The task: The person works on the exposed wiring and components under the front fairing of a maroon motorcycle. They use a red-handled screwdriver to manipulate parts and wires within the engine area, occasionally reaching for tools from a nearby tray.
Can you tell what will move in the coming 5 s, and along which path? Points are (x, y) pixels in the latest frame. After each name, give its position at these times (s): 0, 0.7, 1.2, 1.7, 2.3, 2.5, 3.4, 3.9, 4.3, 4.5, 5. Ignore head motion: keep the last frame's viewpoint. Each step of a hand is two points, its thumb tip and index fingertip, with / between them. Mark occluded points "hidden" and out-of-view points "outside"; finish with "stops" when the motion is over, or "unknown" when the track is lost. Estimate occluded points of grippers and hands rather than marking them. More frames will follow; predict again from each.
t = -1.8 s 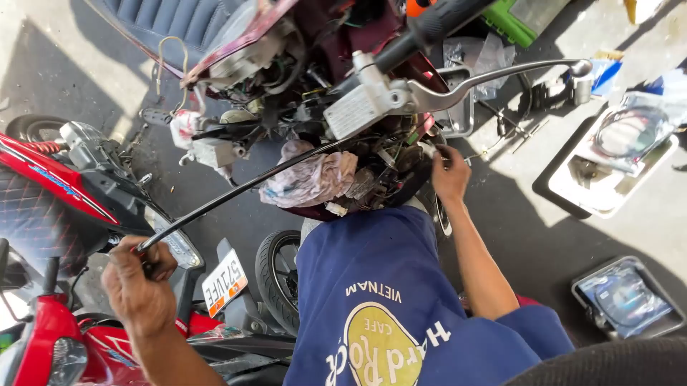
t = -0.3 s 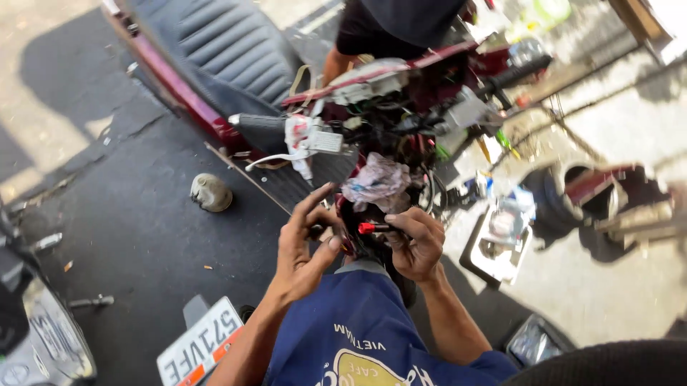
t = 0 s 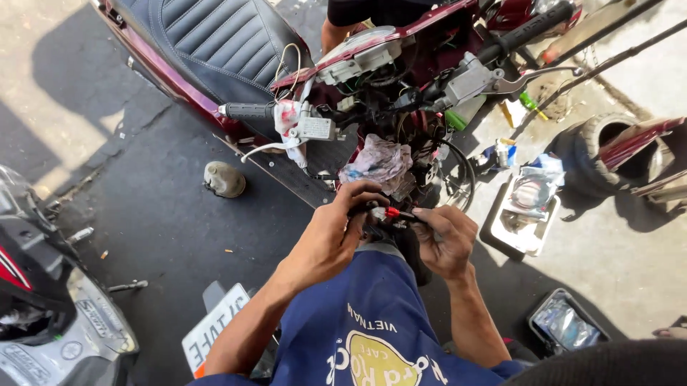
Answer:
black brake hose with red fitting: (406, 216) (406, 185) (404, 183) (394, 194) (372, 202) (386, 214) (383, 207) stops
left hand: (363, 213)/(378, 181) (372, 171)/(367, 169) (375, 178)/(368, 164) (378, 180)/(374, 173) (359, 188)/(371, 192) (391, 215)/(386, 230) (388, 211)/(386, 226) (386, 211)/(384, 227) (392, 213)/(387, 230) stops
right hand: (414, 220)/(414, 208) (417, 192)/(416, 179) (415, 191)/(411, 178) (403, 202)/(402, 188) (400, 210)/(395, 209) (417, 184)/(405, 144) (386, 191)/(390, 178) (390, 193)/(386, 173) (384, 201)/(385, 164) (390, 203)/(389, 153) (387, 201)/(392, 155)

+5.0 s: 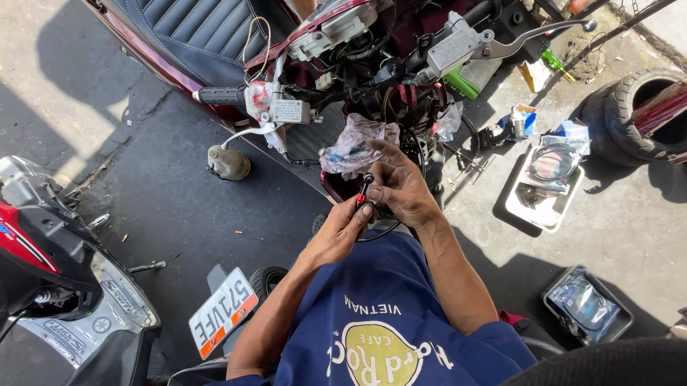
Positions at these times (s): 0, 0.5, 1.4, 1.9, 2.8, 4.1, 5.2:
black brake hose with red fitting: (361, 200) (374, 199) (345, 148) (356, 135) (475, 110) (454, 117) (412, 131)
left hand: (368, 206)/(371, 223) (383, 199)/(383, 217) (260, 109)/(279, 113) (303, 107)/(288, 97) (435, 145)/(430, 141) (397, 128)/(387, 119) (381, 130)/(377, 132)
right hand: (368, 192)/(373, 141) (371, 181)/(384, 174) (425, 137)/(420, 128) (421, 137)/(422, 126) (460, 167)/(449, 163) (420, 143)/(412, 141) (427, 136)/(420, 140)

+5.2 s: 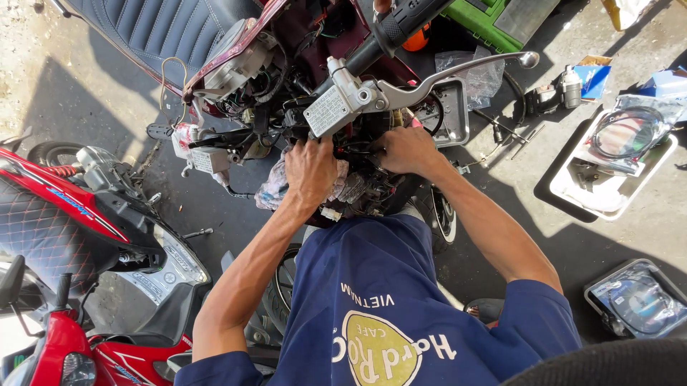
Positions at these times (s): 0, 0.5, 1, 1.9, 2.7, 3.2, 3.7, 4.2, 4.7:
black brake hose with red fitting: (365, 151) (358, 145) (339, 146) (265, 146) (211, 152) (164, 143) (246, 124) (228, 123) (239, 115)
left hand: (326, 155)/(326, 154) (324, 158)/(325, 150) (308, 163)/(309, 159) (149, 127)/(138, 125) (46, 123)/(49, 127) outside (199, 186)/(212, 190) (213, 196)/(218, 181) (227, 186)/(225, 180)
right hand: (379, 159)/(378, 159) (376, 152)/(374, 151) (353, 153)/(355, 154) (383, 150)/(366, 122) (343, 159)/(350, 147) (340, 149)/(354, 148) (283, 181)/(275, 157) (265, 106)/(271, 94) (281, 99)/(282, 81)

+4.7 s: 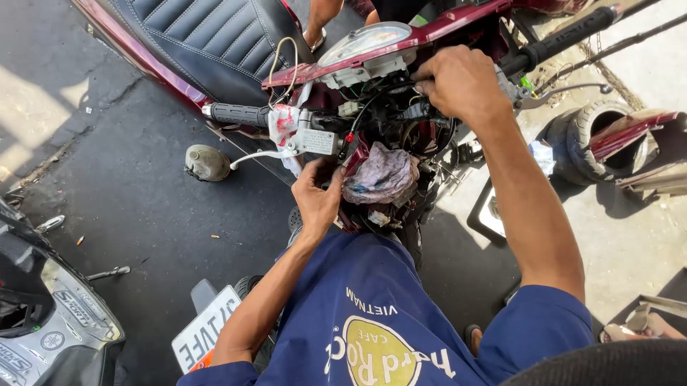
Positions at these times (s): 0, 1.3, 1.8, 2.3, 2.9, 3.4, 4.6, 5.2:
black brake hose with red fitting: (372, 100) (378, 86) (381, 83) (405, 97) (474, 157) (477, 154) (447, 137) (455, 133)
left hand: (343, 167)/(337, 162) (356, 144)/(346, 134) (352, 142)/(346, 141) (358, 142)/(351, 141) (466, 173)/(471, 154) (429, 105)/(440, 94) (397, 93)/(405, 96) (412, 103)/(427, 89)
right hand: (416, 92)/(414, 78) (421, 83)/(424, 74) (418, 86)/(422, 78) (442, 115)/(446, 106) (469, 193)/(474, 177) (463, 188)/(465, 171) (468, 161)/(451, 142) (471, 136)/(456, 118)

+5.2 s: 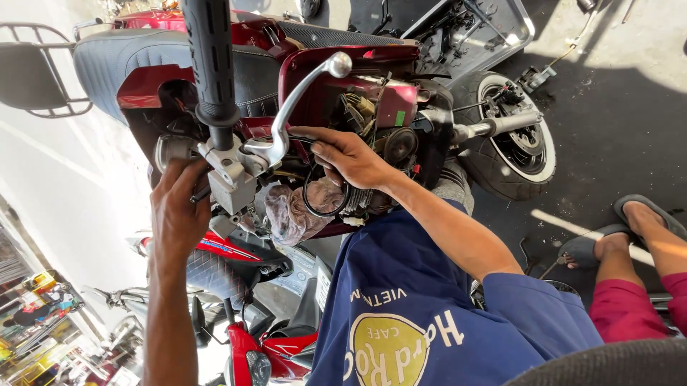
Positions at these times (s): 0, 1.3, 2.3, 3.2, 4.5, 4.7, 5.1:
black brake hose with red fitting: (306, 145) (190, 196) (222, 200) (235, 189) (221, 208) (217, 207) (209, 203)
left hand: (197, 196)/(207, 163) (177, 230)/(176, 222) (242, 254)/(230, 246) (235, 242)/(232, 238) (241, 230)/(230, 211) (222, 228)/(218, 212) (225, 224)/(205, 212)
right hand: (314, 146)/(293, 130) (281, 169)/(279, 146) (276, 142)/(275, 147) (274, 122)/(274, 103) (217, 221)/(208, 200) (220, 211)/(214, 190) (215, 208)/(197, 194)

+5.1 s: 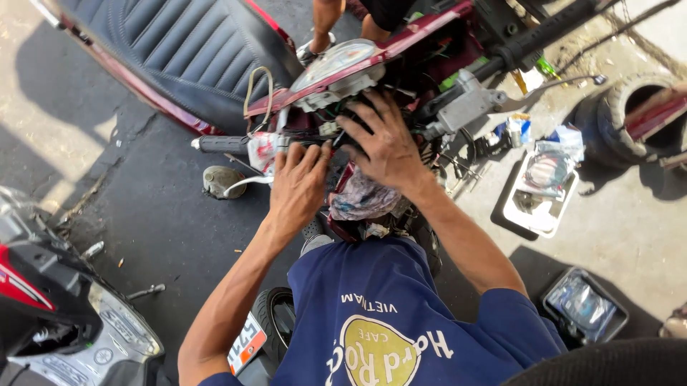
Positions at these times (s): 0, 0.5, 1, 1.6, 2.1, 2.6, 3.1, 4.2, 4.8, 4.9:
black brake hose with red fitting: (341, 135) (348, 113) (348, 116) (347, 111) (346, 110) (353, 107) (466, 139) (426, 231) (442, 169) (441, 167)
left hand: (325, 167)/(328, 142) (332, 170)/(334, 141) (336, 169)/(336, 143) (335, 167)/(335, 143) (335, 162)/(335, 138) (339, 159)/(340, 133) (397, 108)/(413, 95) (400, 113)/(425, 87) (399, 131)/(421, 95) (400, 132)/(422, 93)
right hand: (340, 144)/(340, 120) (412, 153)/(411, 147) (408, 150)/(407, 149) (412, 151)/(409, 154) (395, 158)/(396, 172) (423, 148)/(430, 126) (427, 189)/(434, 184) (487, 196)/(482, 185) (445, 187)/(445, 173) (443, 184)/(442, 170)

